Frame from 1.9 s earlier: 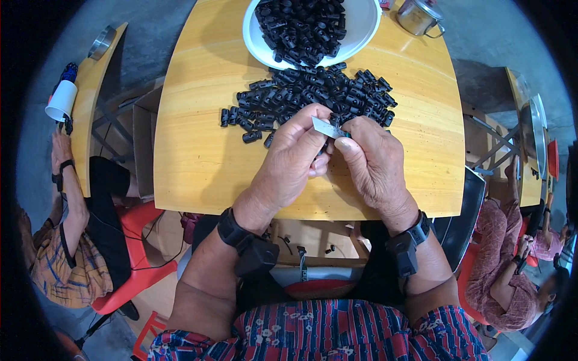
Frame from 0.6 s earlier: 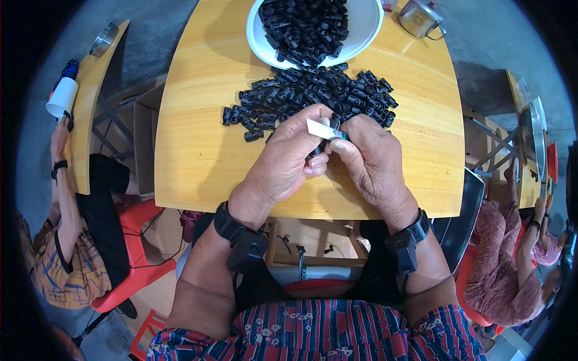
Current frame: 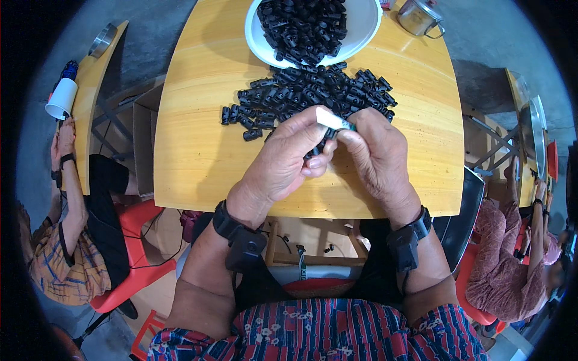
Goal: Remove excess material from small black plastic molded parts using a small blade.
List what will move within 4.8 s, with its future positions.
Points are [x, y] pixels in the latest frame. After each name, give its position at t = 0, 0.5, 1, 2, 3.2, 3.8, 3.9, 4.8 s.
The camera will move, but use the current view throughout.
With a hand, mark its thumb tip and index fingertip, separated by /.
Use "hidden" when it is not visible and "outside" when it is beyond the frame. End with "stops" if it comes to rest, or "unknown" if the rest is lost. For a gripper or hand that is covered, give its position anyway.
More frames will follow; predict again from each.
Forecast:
small blade with green handle: [341, 124] [377, 137] [350, 151] [341, 136] [374, 136] [378, 126] stops
handful of black plastic parts: [329, 133] [328, 125] [330, 130] [336, 127] [340, 139] [344, 122] [344, 122] [348, 130]
left hand: [322, 121]/[334, 122] [319, 114]/[332, 122] [322, 114]/[331, 122] [327, 124]/[338, 125] [333, 124]/[350, 139] [339, 126]/[339, 131] [339, 128]/[340, 127] [338, 127]/[344, 131]
right hand: [340, 134]/[349, 132] [352, 136]/[357, 105] [342, 151]/[340, 118] [337, 145]/[350, 140] [352, 139]/[346, 116] [353, 132]/[356, 121] [351, 132]/[356, 122] [337, 151]/[347, 118]

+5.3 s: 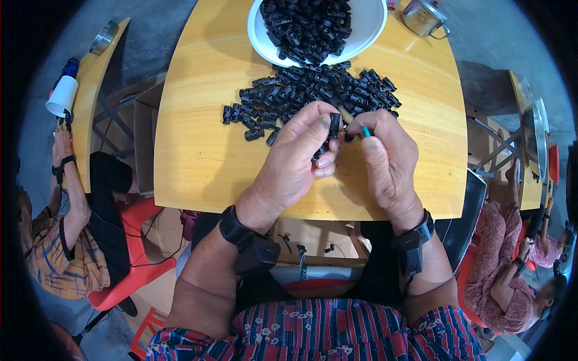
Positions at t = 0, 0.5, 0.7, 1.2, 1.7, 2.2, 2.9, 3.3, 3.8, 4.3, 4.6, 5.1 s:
small blade with green handle: [359, 127] [337, 137] [336, 136] [334, 134] [334, 136] [332, 131] [332, 132] [332, 130] [332, 130] [333, 133] [333, 131] [357, 110]
right hand: [358, 138]/[356, 128] [338, 146]/[350, 141] [337, 147]/[350, 141] [334, 145]/[348, 141] [334, 145]/[348, 142] [334, 142]/[346, 140] [333, 142]/[347, 139] [334, 140]/[346, 137] [334, 141]/[346, 138] [334, 142]/[344, 139] [333, 140]/[345, 137] [358, 123]/[358, 125]

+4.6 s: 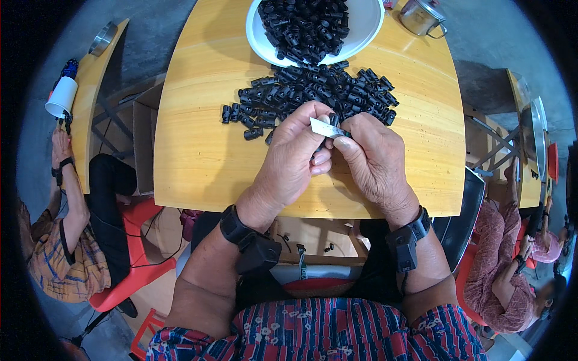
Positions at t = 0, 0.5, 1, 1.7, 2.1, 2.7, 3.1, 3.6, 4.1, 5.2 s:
small blade with green handle: [333, 132] [357, 111] [360, 94] [403, 89] [403, 107] [402, 125] [417, 113] [406, 115] [400, 136] [414, 127]
handful of black plastic parts: [332, 123] [334, 128] [459, 246] hidden hidden hidden hidden hidden hidden hidden
small black plastic part: hidden hidden hidden hidden hidden hidden [388, 139] [388, 139] [385, 138] [375, 141]
left hand: [322, 119]/[330, 118] [327, 119]/[340, 120] [469, 245]/[466, 239] [522, 201]/[495, 187] [520, 180]/[526, 169] [330, 138]/[338, 135] [344, 149]/[350, 144] [355, 159]/[355, 153] [358, 155]/[356, 149] [362, 141]/[367, 131]
right hand: [334, 141]/[345, 137] [358, 123]/[358, 125] [367, 113]/[369, 123] [407, 110]/[395, 119] [431, 120]/[414, 128] [380, 125]/[391, 126] [408, 112]/[414, 98] [392, 120]/[391, 107] [386, 144]/[388, 130] [367, 150]/[383, 125]

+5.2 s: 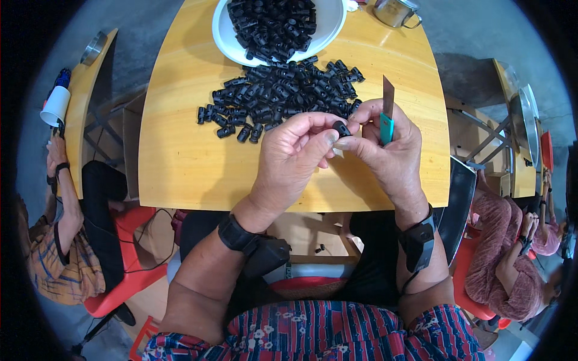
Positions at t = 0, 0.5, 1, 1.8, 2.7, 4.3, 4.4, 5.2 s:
small blade with green handle: [387, 116] [373, 125] [364, 128] [317, 137] [313, 134] [313, 135] [312, 135] [318, 123]
small black plastic part: [341, 130] [333, 129] [328, 133] [308, 125] [306, 123] [310, 125] [309, 125] [308, 131]
left hand: [333, 134]/[339, 124] [324, 127]/[332, 122] [323, 124]/[335, 129] [300, 116]/[317, 127] [302, 117]/[314, 131] [303, 118]/[322, 130] stops
right hand: [339, 142]/[354, 116] [330, 147]/[335, 113] [319, 154]/[330, 119] [314, 146]/[330, 141] [312, 143]/[327, 139] [312, 143]/[325, 139] [312, 144]/[325, 139] [322, 134]/[329, 136]

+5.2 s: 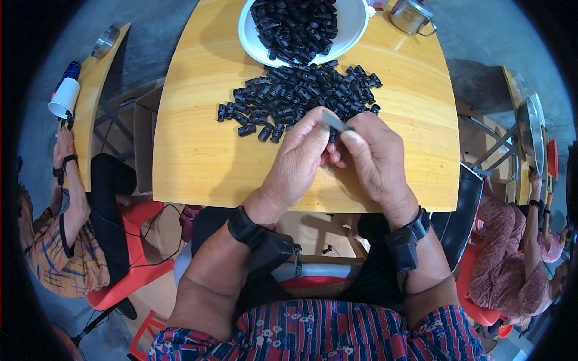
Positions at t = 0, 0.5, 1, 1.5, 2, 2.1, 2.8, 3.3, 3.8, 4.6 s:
small blade with green handle: [339, 125] [350, 146] [344, 155] [336, 141] [335, 136] [335, 136] [335, 134] [346, 120] [348, 148] [368, 137]
small black plastic part: [333, 134] [329, 124] [327, 123] [328, 123] [333, 125] [333, 126] [334, 128] [334, 130] [328, 124] [327, 124]
right hand: [343, 136]/[349, 138] [337, 150]/[340, 119] [335, 150]/[333, 123] [330, 154]/[344, 142] [331, 145]/[348, 142] [331, 145]/[348, 143] [331, 145]/[345, 142] [347, 132]/[352, 139] [338, 146]/[339, 117] [341, 141]/[353, 124]

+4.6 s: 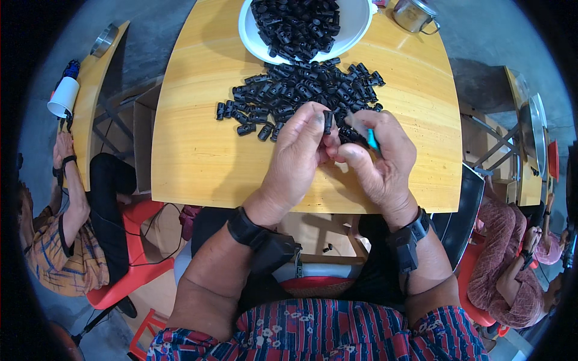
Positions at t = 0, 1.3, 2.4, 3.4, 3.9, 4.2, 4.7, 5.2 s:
small blade with green handle: [369, 136] [331, 132] [373, 132] [388, 121] [371, 137] [411, 113] [391, 136] [381, 135]
small black plastic part: [327, 123] [330, 122] [348, 129] [347, 129] [340, 133] [331, 121] [321, 123] [323, 134]
left hand: [318, 112]/[335, 121] [322, 113]/[334, 127] [335, 121]/[336, 129] [334, 123]/[340, 126] [333, 120]/[337, 123] [327, 113]/[336, 107] [315, 112]/[328, 109] [317, 114]/[326, 118]
right hand: [342, 141]/[354, 122] [328, 142]/[346, 141] [336, 146]/[345, 115] [352, 134]/[351, 115] [345, 137]/[339, 112] [384, 115]/[383, 98] [372, 146]/[380, 137] [369, 146]/[375, 136]

